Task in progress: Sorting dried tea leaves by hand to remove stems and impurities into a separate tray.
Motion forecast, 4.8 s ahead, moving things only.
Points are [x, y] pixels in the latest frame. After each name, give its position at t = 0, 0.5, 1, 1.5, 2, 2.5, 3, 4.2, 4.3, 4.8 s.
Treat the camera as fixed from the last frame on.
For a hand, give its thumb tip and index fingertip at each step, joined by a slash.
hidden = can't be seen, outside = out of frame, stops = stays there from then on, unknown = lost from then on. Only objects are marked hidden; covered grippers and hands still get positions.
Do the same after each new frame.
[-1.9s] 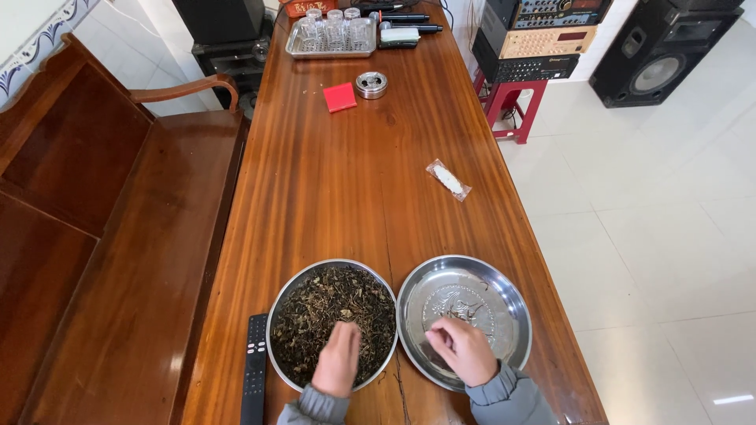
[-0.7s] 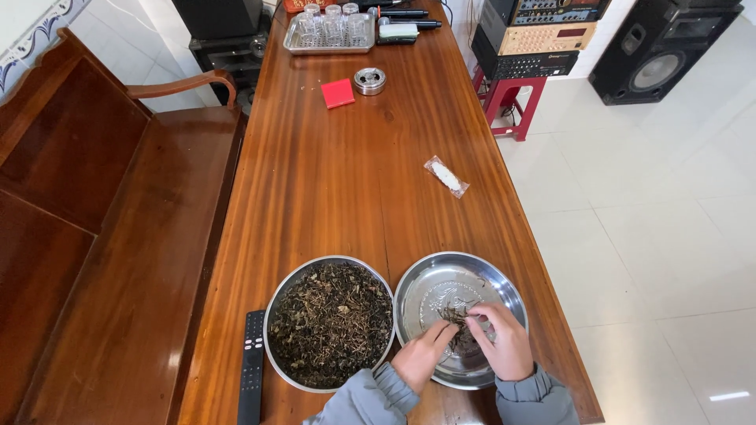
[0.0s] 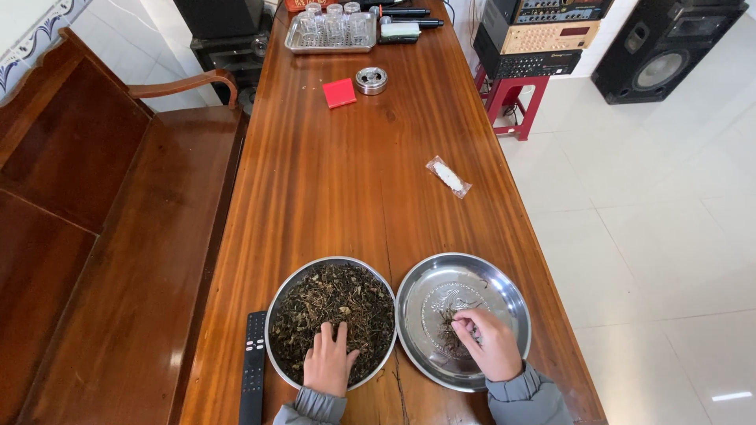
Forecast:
left hand: [359, 352]/[342, 323] [350, 346]/[343, 334] [359, 337]/[346, 333] [357, 334]/[346, 332] [349, 335]/[340, 309] [327, 347]/[338, 319] [339, 332]/[336, 328] [342, 331]/[333, 337] [342, 331]/[331, 337] [343, 325]/[339, 332]
right hand: [455, 326]/[456, 319] [449, 327]/[450, 321] [448, 326]/[449, 322] [448, 327]/[448, 323] [448, 327]/[449, 322] [446, 328]/[448, 321] [447, 327]/[448, 323] [444, 328]/[445, 323] stops

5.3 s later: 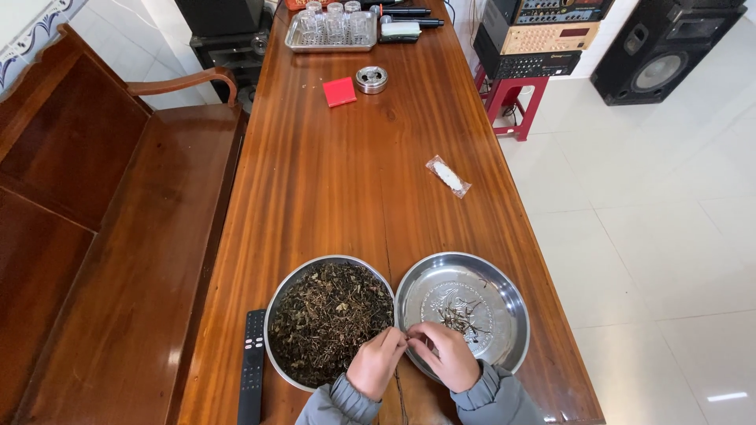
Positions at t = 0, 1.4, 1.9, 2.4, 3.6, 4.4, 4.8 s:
left hand: [407, 344]/[399, 348] [339, 331]/[333, 331] [339, 325]/[339, 322] [339, 323]/[337, 321] [386, 332]/[389, 325] [414, 350]/[420, 345] [423, 357]/[415, 344]
right hand: [410, 342]/[411, 335] [452, 325]/[457, 321] [449, 325]/[454, 322] [449, 326]/[452, 323] [429, 339]/[431, 337] [414, 348]/[412, 346] [416, 350]/[421, 358]

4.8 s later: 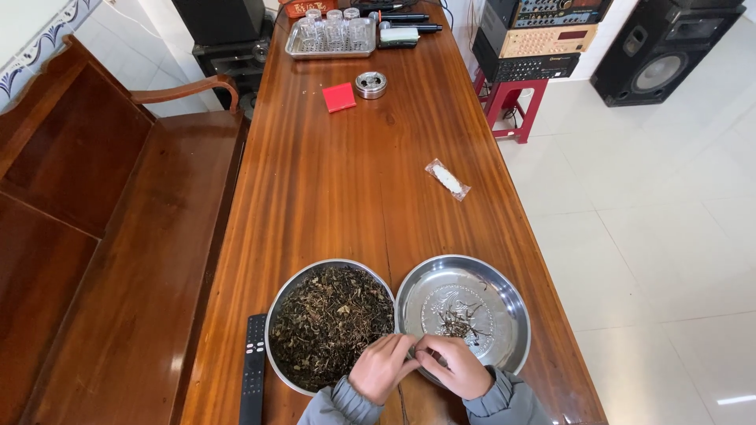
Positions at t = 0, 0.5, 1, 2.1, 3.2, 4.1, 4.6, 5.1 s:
left hand: [423, 359]/[415, 347] [348, 343]/[330, 326] [337, 345]/[330, 334] [337, 351]/[325, 338] [316, 312]/[312, 302] [398, 350]/[411, 335] [312, 310]/[320, 295] [314, 300]/[322, 291]
right hand: [415, 353]/[421, 360] [464, 318]/[465, 315] [459, 320]/[463, 318] [455, 324]/[457, 321] [448, 333]/[452, 327] [416, 351]/[417, 345] [452, 341]/[453, 328] [447, 343]/[446, 331]

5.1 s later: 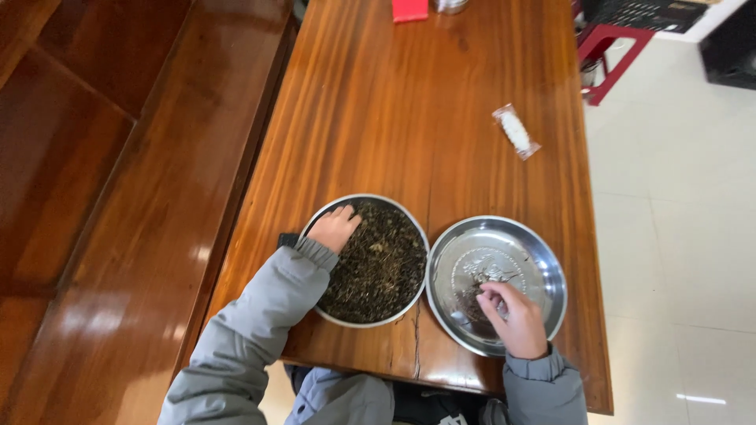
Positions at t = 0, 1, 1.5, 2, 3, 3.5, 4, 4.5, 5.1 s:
left hand: [346, 227]/[356, 220] [334, 240]/[357, 222] [434, 294]/[440, 294] [436, 298]/[443, 286] [392, 266]/[390, 255] [383, 260]/[388, 257] [385, 262]/[394, 260] [383, 254]/[390, 258] [460, 298]/[446, 299]
right hand: [480, 301]/[482, 289] [481, 302]/[481, 292] [460, 303]/[462, 296] [473, 302]/[473, 300] [487, 292]/[490, 285] [486, 294]/[490, 288] [484, 295]/[487, 290] [479, 295]/[482, 288] [464, 301]/[463, 295]

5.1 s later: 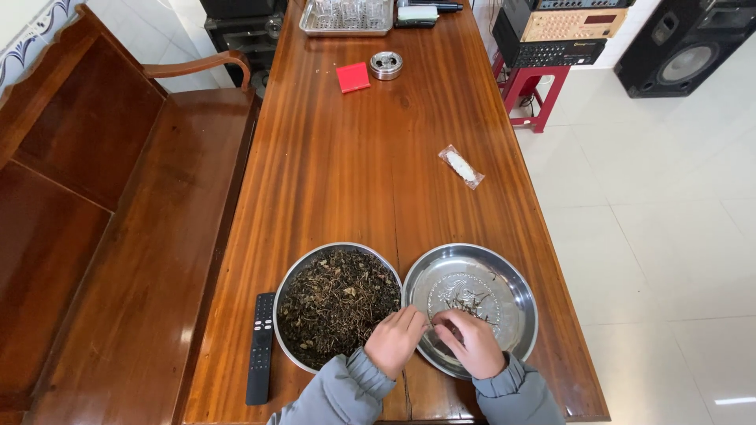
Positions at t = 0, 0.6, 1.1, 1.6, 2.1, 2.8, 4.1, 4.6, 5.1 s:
left hand: [433, 325]/[421, 329] [370, 323]/[362, 297] [350, 312]/[356, 302] [372, 306]/[355, 303] [370, 303]/[355, 303] [421, 327]/[425, 312] [456, 327]/[456, 316] [453, 332]/[459, 316] [398, 313]/[405, 292]
right hand: [436, 327]/[436, 322] [460, 316]/[467, 314] [456, 316]/[462, 312] [453, 317]/[459, 312] [451, 318]/[457, 312] [428, 334]/[429, 326] [464, 329]/[470, 330] [468, 326]/[480, 327] [467, 323]/[473, 322]

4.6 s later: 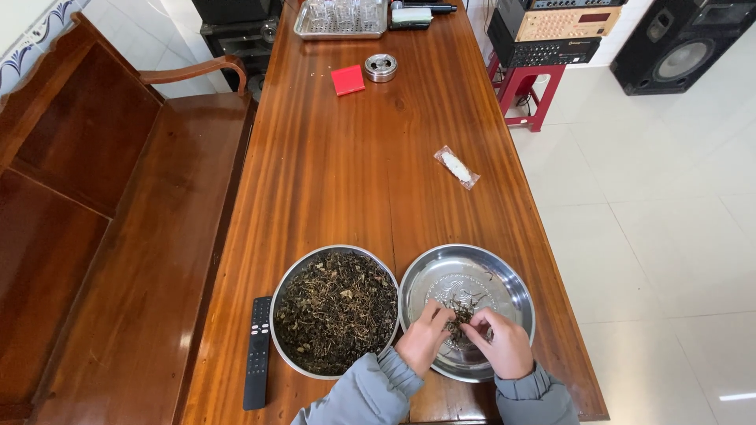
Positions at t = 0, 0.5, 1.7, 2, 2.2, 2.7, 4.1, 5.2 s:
left hand: [449, 333]/[454, 317] [394, 316]/[401, 294] [352, 324]/[357, 315] [356, 319]/[357, 315] [371, 328]/[378, 319] [441, 342]/[440, 330] [349, 345]/[341, 319] [330, 306]/[331, 302]
right hand: [463, 327]/[475, 327] [462, 324]/[469, 323] [449, 325]/[455, 324] [446, 327]/[452, 327] [440, 332]/[444, 330] [437, 334]/[437, 330] [461, 328]/[463, 314] [450, 329]/[452, 317]

